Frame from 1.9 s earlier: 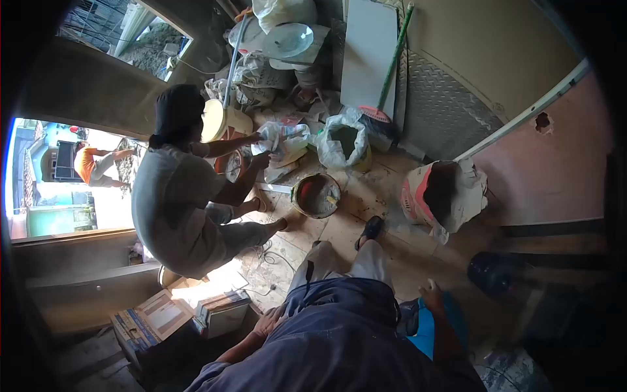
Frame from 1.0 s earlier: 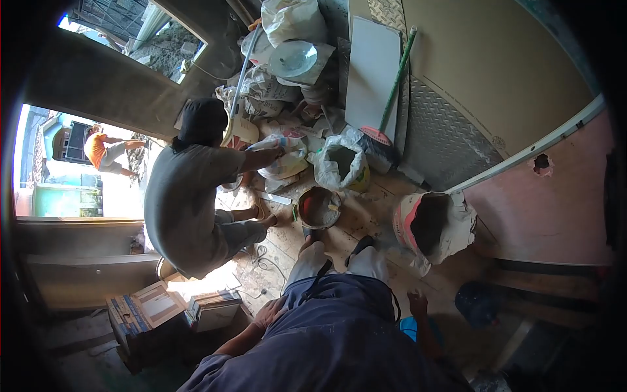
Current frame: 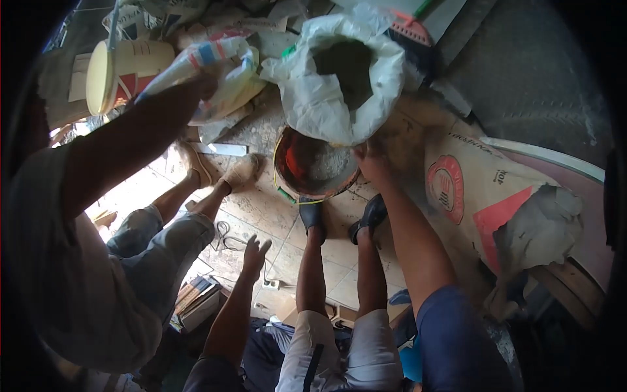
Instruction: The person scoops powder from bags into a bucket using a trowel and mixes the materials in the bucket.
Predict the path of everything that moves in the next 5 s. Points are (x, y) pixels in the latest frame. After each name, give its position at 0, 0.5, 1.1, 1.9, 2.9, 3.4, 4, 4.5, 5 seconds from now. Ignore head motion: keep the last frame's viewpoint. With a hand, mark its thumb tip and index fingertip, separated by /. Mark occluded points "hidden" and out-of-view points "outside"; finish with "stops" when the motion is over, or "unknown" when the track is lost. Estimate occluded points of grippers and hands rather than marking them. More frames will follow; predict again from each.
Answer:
steel trowel with wooden handle: (351, 154) (320, 166) (367, 182) (448, 276) (518, 206) hidden hidden hidden hidden
orange mixing bucket with yellow handle: (316, 162) (314, 158) (330, 174) (396, 175) (375, 175) stops
left hand: (270, 243)/(255, 235) (282, 186)/(285, 192) (331, 181)/(331, 192) (394, 182)/(390, 193) (315, 300)/(301, 280) (322, 306)/(312, 286) (321, 307)/(308, 288) (539, 219)/(547, 180) (539, 187)/(534, 186)
right hand: (352, 153)/(367, 137) (324, 188)/(334, 179) (384, 215)/(386, 197) (442, 320)/(455, 306) (515, 219)/(512, 218) (482, 198)/(479, 199) (498, 209)/(493, 212) (479, 197)/(476, 197) (498, 230)/(500, 226)

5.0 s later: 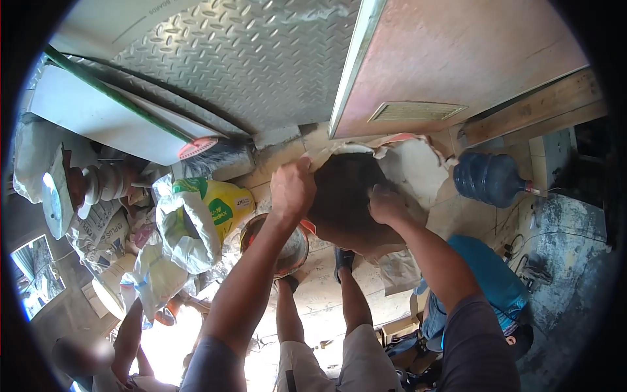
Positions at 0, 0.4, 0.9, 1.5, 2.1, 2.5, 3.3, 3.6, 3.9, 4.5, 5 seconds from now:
steel trowel with wooden handle: hidden hidden hidden hidden (349, 189) (366, 193) (335, 257) (280, 260) (280, 249) (282, 247) (281, 244)
brown and red paper cement bag: (370, 194) (368, 180) stops
left hand: (309, 167)/(307, 171) (276, 192)/(266, 179) (309, 343)/(288, 337) (308, 349)/(287, 342) (300, 352)/(282, 345) (296, 351)/(281, 344) (293, 353)/(283, 348) (296, 356)/(286, 350) (302, 356)/(290, 350) stops
right hand: (376, 201)/(380, 193) (379, 189)/(382, 186) (354, 200)/(354, 198) (342, 209)/(342, 205) (363, 210)/(377, 203) (384, 225)/(397, 217) (352, 308)/(364, 300) (297, 287)/(307, 278) (290, 266)/(301, 259) (294, 261)/(303, 251) (295, 258)/(302, 248)

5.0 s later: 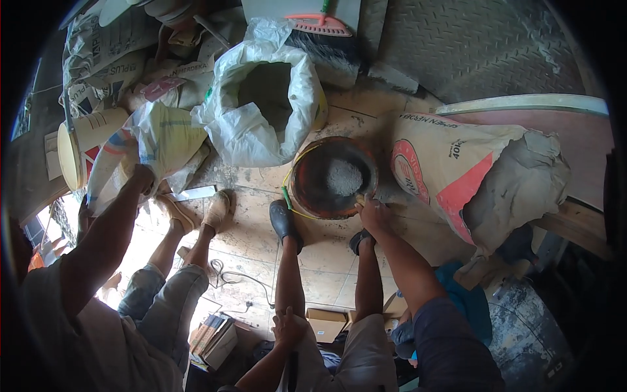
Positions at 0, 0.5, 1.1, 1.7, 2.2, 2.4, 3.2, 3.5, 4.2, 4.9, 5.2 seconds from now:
steel trowel with wooden handle: (348, 183) (351, 179) (353, 181) (518, 229) (490, 200) (477, 189) (443, 161) (463, 173) (515, 213) (357, 204) (340, 186)
left hand: (304, 324)/(288, 309) (304, 323)/(290, 310) (306, 325)/(291, 309) (307, 323)/(293, 305) (316, 331)/(300, 320) (321, 331)/(304, 320) (318, 325)/(300, 313) (315, 329)/(297, 316) (310, 320)/(293, 301) (304, 325)/(291, 309) (302, 324)/(288, 308)
right hand: (357, 206)/(368, 200) (367, 201)/(372, 192) (370, 210)/(376, 198) (517, 273)/(526, 260) (445, 191)/(441, 191) (433, 189)/(429, 186) (446, 182)/(442, 180) (468, 199)/(467, 195) (511, 264)/(506, 262) (367, 243)/(372, 236) (345, 211)/(353, 208)

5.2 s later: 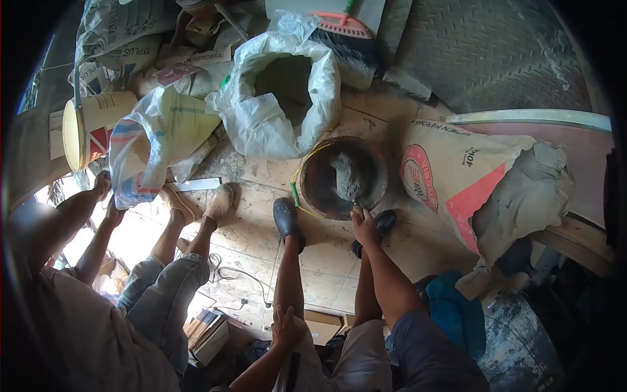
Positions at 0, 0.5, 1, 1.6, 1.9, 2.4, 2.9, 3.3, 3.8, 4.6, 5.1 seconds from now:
steel trowel with wooden handle: (349, 186) (352, 185) (357, 181) (359, 177) (371, 184) (488, 210) (288, 70) (286, 65) hidden hidden hidden
white, yellow and green plastic sack: (279, 93) (279, 93) (279, 93) (279, 93) (279, 93) (279, 93) (284, 95) (294, 96) (299, 93) (305, 102) (303, 102)
left hand: (302, 324)/(288, 307) (301, 323)/(289, 306) (301, 323)/(290, 307) (304, 323)/(289, 305) (305, 324)/(291, 306) (319, 298)/(299, 277) (266, 98)/(222, 112) (244, 114)/(241, 111) (256, 116)/(253, 115) (258, 115)/(255, 117) (250, 115)/(252, 115)
right hand: (353, 212)/(361, 210) (358, 208)/(369, 200) (363, 209)/(374, 199) (370, 205)/(374, 197) (379, 224)/(392, 214) (490, 279)/(500, 255) (304, 99)/(315, 92) (310, 85)/(319, 83) (310, 93)/(318, 87) (316, 130)/(314, 126) (302, 125)/(301, 116)

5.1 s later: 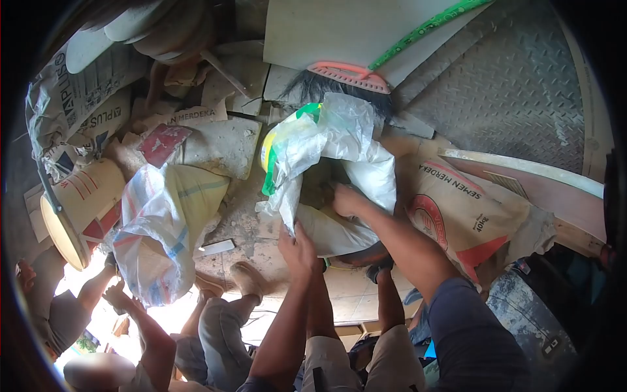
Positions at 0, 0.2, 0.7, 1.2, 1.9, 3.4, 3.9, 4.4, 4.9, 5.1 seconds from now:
steel trowel with wooden handle: hidden hidden hidden (318, 171) (343, 201) (374, 239) (380, 235) (378, 236) (373, 251) (372, 252)
left hand: (297, 224)/(293, 217) (299, 224)/(295, 219) (296, 223)/(292, 223) (300, 224)/(293, 224) (304, 215)/(293, 225) (356, 342)/(336, 331) stops
right hand: (327, 198)/(322, 185) (328, 201)/(322, 191) (321, 189)/(326, 185) (325, 188)/(330, 180) (362, 240)/(373, 224) (385, 259)/(389, 248) (393, 254)/(397, 243) (388, 256)/(391, 244) (375, 266)/(374, 262) (375, 269)/(375, 264)

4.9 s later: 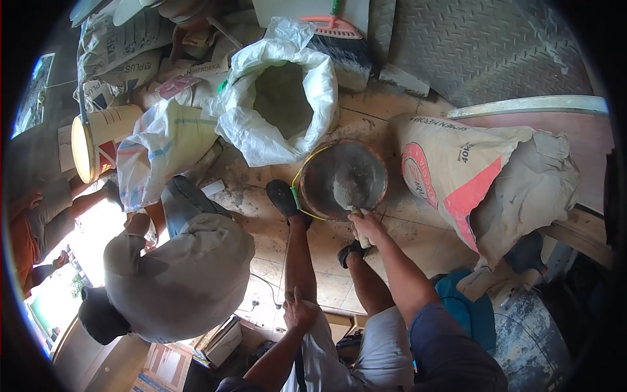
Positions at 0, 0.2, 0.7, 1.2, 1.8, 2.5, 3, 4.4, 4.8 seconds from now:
steel trowel with wooden handle: (349, 199) (347, 200) (345, 201) (376, 175) hidden hidden hidden (316, 133) (362, 195)
left hand: (314, 308)/(295, 288) (314, 307)/(294, 287) (311, 305)/(291, 285) (299, 298)/(279, 277) (274, 287)/(259, 267) (267, 281)/(256, 262) (270, 283)/(257, 263) (301, 303)/(284, 285) (313, 309)/(296, 290)
right hand: (349, 216)/(350, 214) (348, 218)/(350, 216) (347, 220)/(347, 222) (384, 226)/(391, 214) (296, 92)/(304, 88) (287, 120)/(292, 119) (286, 122)/(290, 120) (333, 185)/(345, 176) (376, 234)/(383, 223)

